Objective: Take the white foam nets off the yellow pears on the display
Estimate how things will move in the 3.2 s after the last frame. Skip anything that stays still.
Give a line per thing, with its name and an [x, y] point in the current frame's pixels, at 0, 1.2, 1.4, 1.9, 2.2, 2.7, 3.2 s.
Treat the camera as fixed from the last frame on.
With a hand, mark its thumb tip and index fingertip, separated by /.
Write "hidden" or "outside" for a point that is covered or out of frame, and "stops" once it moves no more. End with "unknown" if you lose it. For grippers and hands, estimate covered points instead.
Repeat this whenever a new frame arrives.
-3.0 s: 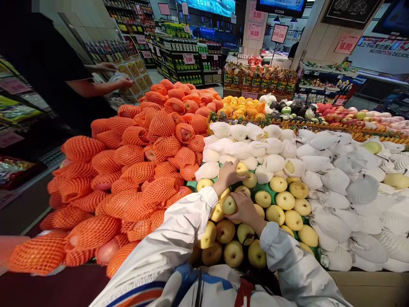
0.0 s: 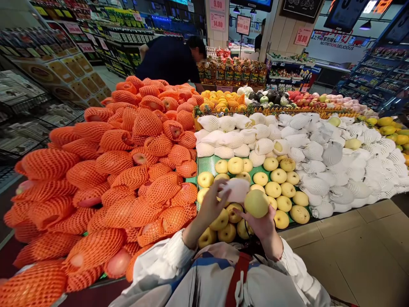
yellow pear: [256, 203] [235, 186] stops
yellow pear: [205, 149] [205, 149] [205, 149] [205, 149] [205, 149] [210, 139] [232, 182]
white foam net: [205, 149] [205, 149] [205, 149] [205, 149] [205, 149] [210, 139] [229, 182]
left hand: [227, 191]/[226, 183] [212, 169]/[214, 158] [210, 167]/[212, 159] [210, 155]/[202, 145] [215, 148]/[211, 130] [220, 142]/[212, 128] [226, 179]/[231, 173]

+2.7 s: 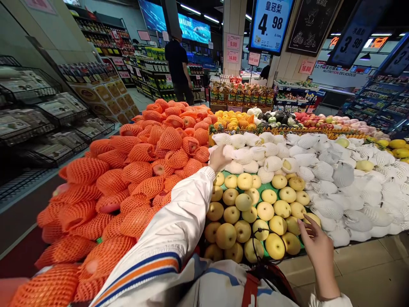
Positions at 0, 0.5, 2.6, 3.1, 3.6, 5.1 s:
yellow pear: [222, 154] [243, 198] [194, 163] [223, 166] hidden [218, 165]
white foam net: [222, 154] [241, 198] [221, 210] stops
yellow pear: [234, 167] [234, 167] [219, 160] [295, 188] [297, 195] [256, 193]
white foam net: [234, 167] [234, 167] [219, 160] [293, 187] [294, 195] [256, 191]
left hand: [231, 158]/[225, 145] [239, 194]/[243, 189] [199, 160]/[193, 156] [227, 170]/[223, 160] unknown
right hand: [299, 221]/[302, 218] [263, 199]/[257, 191] [216, 164]/[226, 154] [280, 187]/[295, 177] [292, 198]/[299, 190] [256, 192]/[263, 181]

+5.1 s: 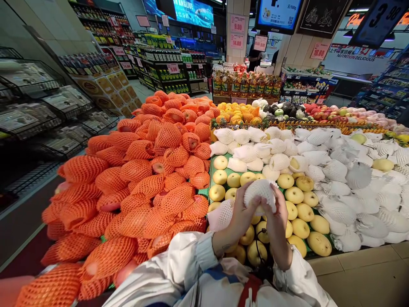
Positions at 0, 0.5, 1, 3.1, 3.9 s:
yellow pear: [260, 196] [259, 203] [250, 197] [206, 274] [258, 229]
white foam net: [260, 194] [261, 189] [267, 188] hidden hidden
left hand: [259, 195]/[253, 183] [244, 194]/[249, 187] [239, 190]/[255, 189] [195, 271]/[200, 250] [241, 185]/[234, 178]
right hand: [261, 199]/[269, 185] [271, 187]/[261, 187] [272, 182]/[269, 182] unknown

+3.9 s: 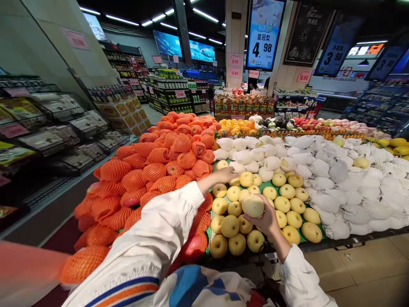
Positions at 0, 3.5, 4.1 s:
yellow pear: [252, 206] hidden [245, 193]
yellow pear: [220, 154] [235, 166] [221, 153]
left hand: [239, 177]/[234, 174] [237, 169]/[237, 161] [226, 154]/[221, 148]

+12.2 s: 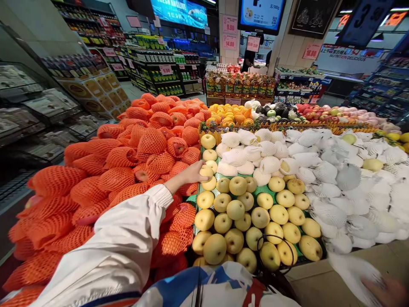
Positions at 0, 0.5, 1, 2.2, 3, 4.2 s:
yellow pear: [206, 173] [204, 173] [203, 173] [212, 208] [214, 215] [214, 215]
left hand: [210, 178]/[206, 168] [210, 176]/[206, 168] [203, 183]/[203, 167] [220, 218]/[215, 198] [220, 253]/[223, 235] [214, 241]/[212, 222]

